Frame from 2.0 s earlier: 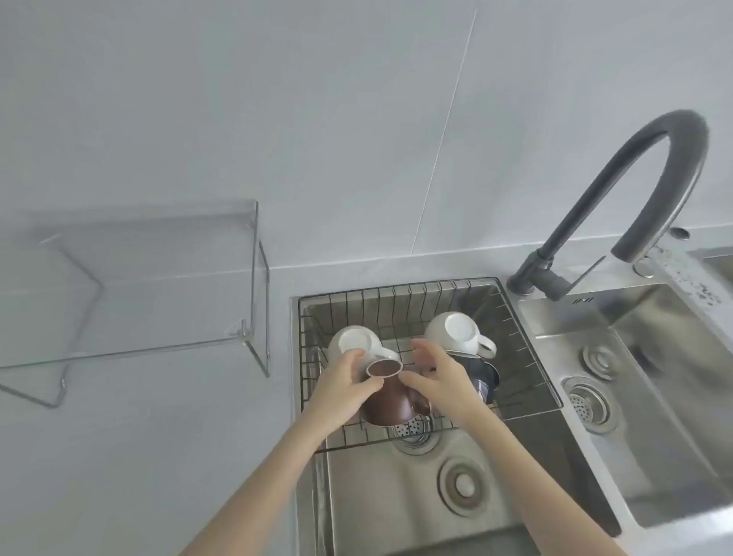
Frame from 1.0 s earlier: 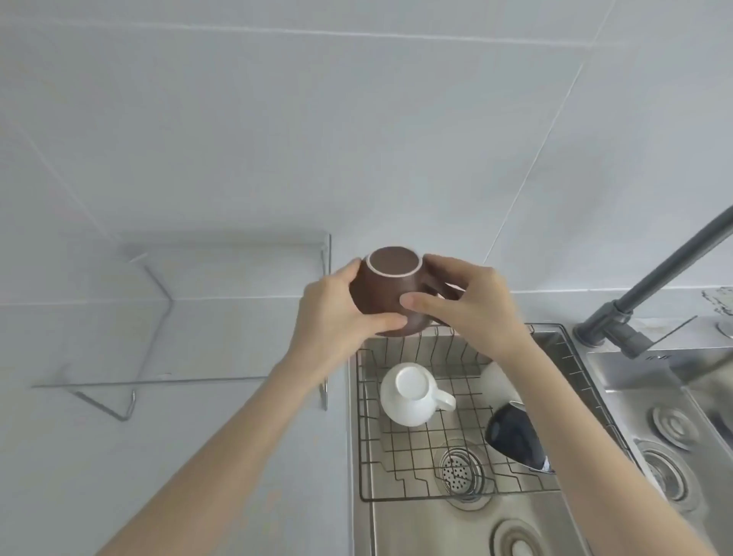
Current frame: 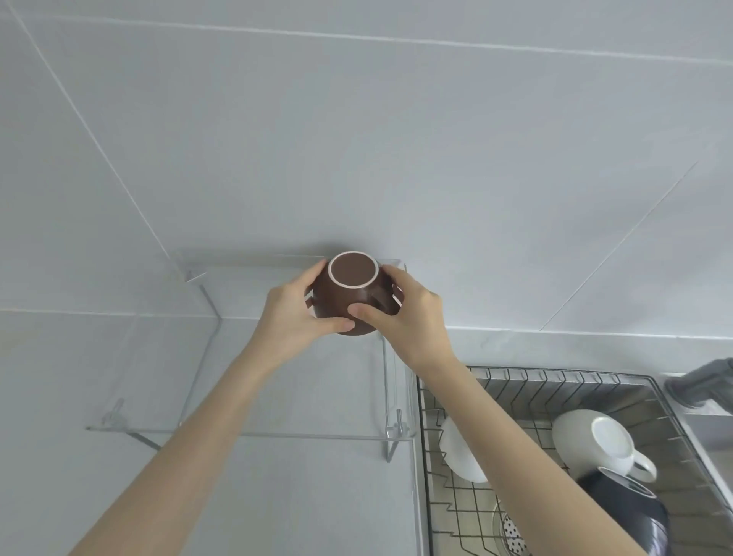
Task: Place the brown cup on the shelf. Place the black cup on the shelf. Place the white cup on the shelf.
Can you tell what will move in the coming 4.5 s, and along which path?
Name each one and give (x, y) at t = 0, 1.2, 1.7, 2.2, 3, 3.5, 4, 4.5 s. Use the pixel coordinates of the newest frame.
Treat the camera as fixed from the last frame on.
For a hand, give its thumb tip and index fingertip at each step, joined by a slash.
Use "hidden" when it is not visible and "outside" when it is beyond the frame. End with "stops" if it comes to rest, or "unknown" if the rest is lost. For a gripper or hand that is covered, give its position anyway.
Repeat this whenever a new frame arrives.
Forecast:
black cup: (628, 509) (618, 508) (589, 444) (360, 369) (333, 373) stops
white cup: (462, 449) (462, 449) (462, 449) (462, 449) (462, 449) (462, 449) (483, 438) (527, 407)
left hand: (355, 330)/(346, 262) outside/(603, 492) (655, 512)/(590, 437) (384, 444)/(334, 340) (343, 429)/(297, 353) (566, 510)/(539, 439) (508, 464)/(458, 399) (555, 432)/(495, 367)
right hand: (351, 306)/(365, 267) (650, 494)/(645, 495) (632, 436)/(622, 411) (376, 380)/(396, 340) (334, 387)/(374, 320) (550, 408)/(535, 389) (521, 452)/(514, 446) (582, 406)/(568, 384)

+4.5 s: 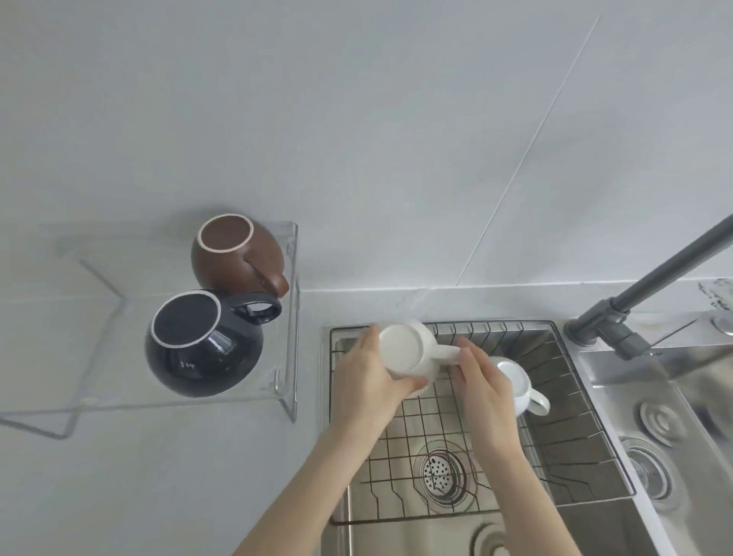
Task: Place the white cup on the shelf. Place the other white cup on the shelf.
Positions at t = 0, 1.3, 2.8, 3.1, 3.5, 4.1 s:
white cup: (408, 355) (41, 256) hidden hidden (53, 255) (53, 255)
white cup: (512, 384) (512, 384) (501, 385) (492, 382) (348, 300) outside
left hand: (433, 377)/(385, 321) (59, 274)/(55, 236) (514, 414)/(485, 360) (510, 409)/(473, 352) (363, 366)/(302, 248) outside
right hand: (460, 350)/(454, 331) (84, 258)/(49, 255) (546, 405)/(541, 396) (539, 389)/(546, 404) (419, 318)/(416, 301) (32, 328)/(61, 339)

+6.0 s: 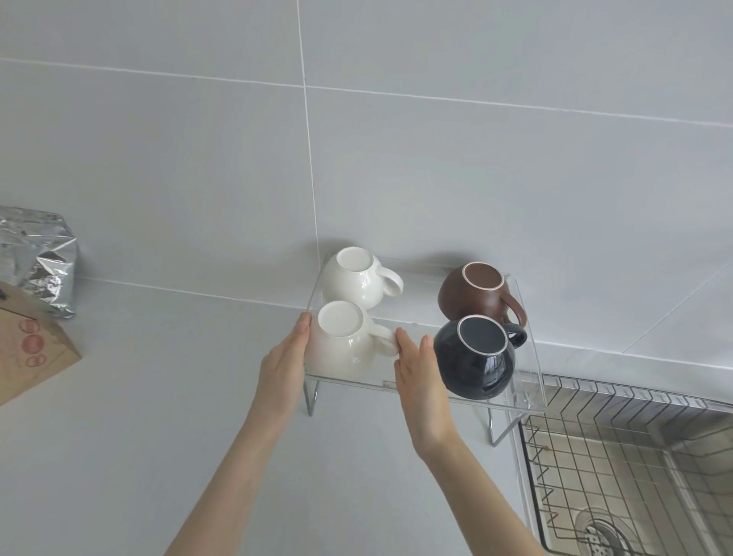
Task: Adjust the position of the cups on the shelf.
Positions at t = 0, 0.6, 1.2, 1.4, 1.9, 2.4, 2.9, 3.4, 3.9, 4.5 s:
left hand: (309, 319)/(320, 312) (319, 241)/(340, 249) (350, 238)/(366, 246) (417, 246)/(430, 252) (447, 258)/(454, 268) (441, 270)/(449, 279) (438, 307)/(445, 306) (432, 326)/(448, 327) (429, 329)/(448, 326) (453, 338)/(472, 328)
right hand: (409, 335)/(395, 327) (415, 275)/(397, 274) (434, 257)/(423, 253) (551, 274)/(515, 262) (556, 303)/(511, 299) (558, 283)/(515, 279) (568, 319)/(522, 306) (582, 369)/(540, 343) (577, 374)/(547, 347) (569, 368)/(541, 343)

